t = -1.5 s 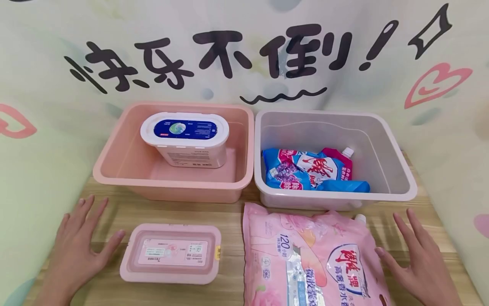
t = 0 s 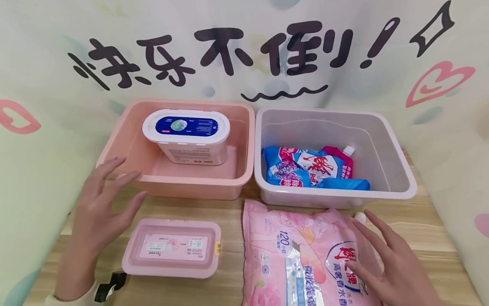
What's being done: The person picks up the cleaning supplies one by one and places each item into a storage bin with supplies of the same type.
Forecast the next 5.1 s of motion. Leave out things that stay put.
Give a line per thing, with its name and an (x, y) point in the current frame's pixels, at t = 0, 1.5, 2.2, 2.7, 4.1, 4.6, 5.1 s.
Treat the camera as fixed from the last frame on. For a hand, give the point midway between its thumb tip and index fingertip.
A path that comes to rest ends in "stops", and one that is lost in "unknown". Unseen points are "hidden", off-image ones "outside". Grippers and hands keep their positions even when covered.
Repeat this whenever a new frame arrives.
right hand: (345, 242) (286, 263) (290, 256) (290, 258) (294, 264) stops

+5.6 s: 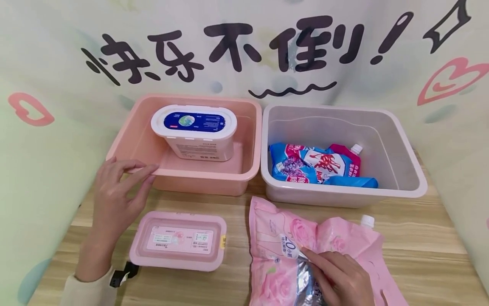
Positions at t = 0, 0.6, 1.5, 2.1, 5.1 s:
pink detergent refill pouch: (319, 260) (321, 263) (326, 264) (330, 265) hidden
right hand: (300, 258) (305, 265) (311, 268) (319, 270) unknown

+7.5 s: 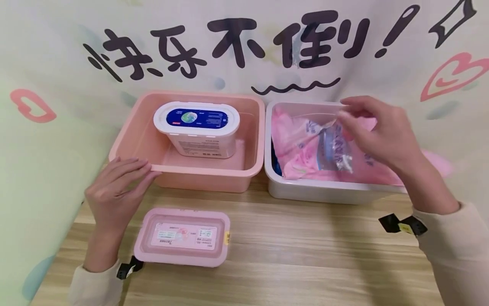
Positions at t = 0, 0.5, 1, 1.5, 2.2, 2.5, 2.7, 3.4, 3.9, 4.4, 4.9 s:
right hand: (342, 109) (340, 122) (346, 120) (350, 121) (350, 133) (353, 140) (364, 140) (377, 165) (387, 184) (379, 191) (378, 190)

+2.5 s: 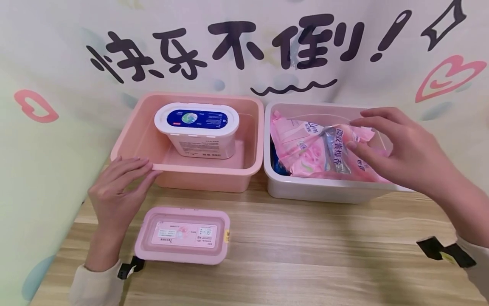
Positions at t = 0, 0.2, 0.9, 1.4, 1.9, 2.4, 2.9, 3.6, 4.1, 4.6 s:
right hand: (350, 139) (360, 139) (373, 163) (382, 181) (375, 188) (374, 188) (374, 184) stops

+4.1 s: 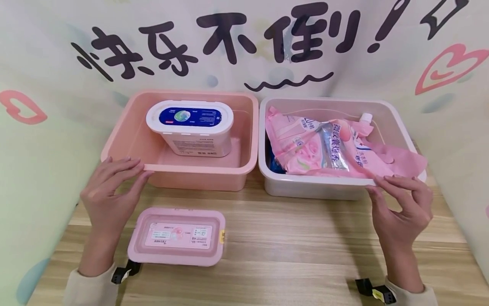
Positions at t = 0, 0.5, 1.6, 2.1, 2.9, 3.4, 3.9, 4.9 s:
left hand: (144, 170) (145, 169) (174, 231) (181, 242) (187, 239) (188, 239) (189, 238) (182, 241)

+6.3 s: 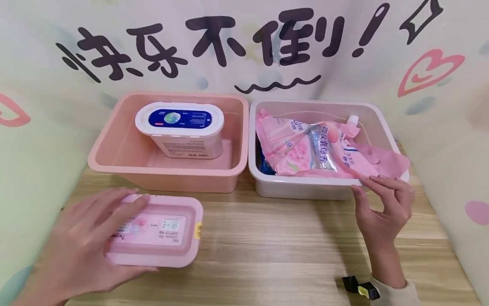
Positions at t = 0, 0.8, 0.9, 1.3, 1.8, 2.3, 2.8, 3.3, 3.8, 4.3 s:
pink rectangular lidded box: (148, 230) (133, 199) (132, 193) (122, 160) (139, 129) (149, 128) (160, 150) (164, 152) stops
left hand: (150, 231) (135, 203) (132, 198) (125, 164) (141, 130) (152, 131) (148, 123) (143, 127) (142, 136) (142, 142)

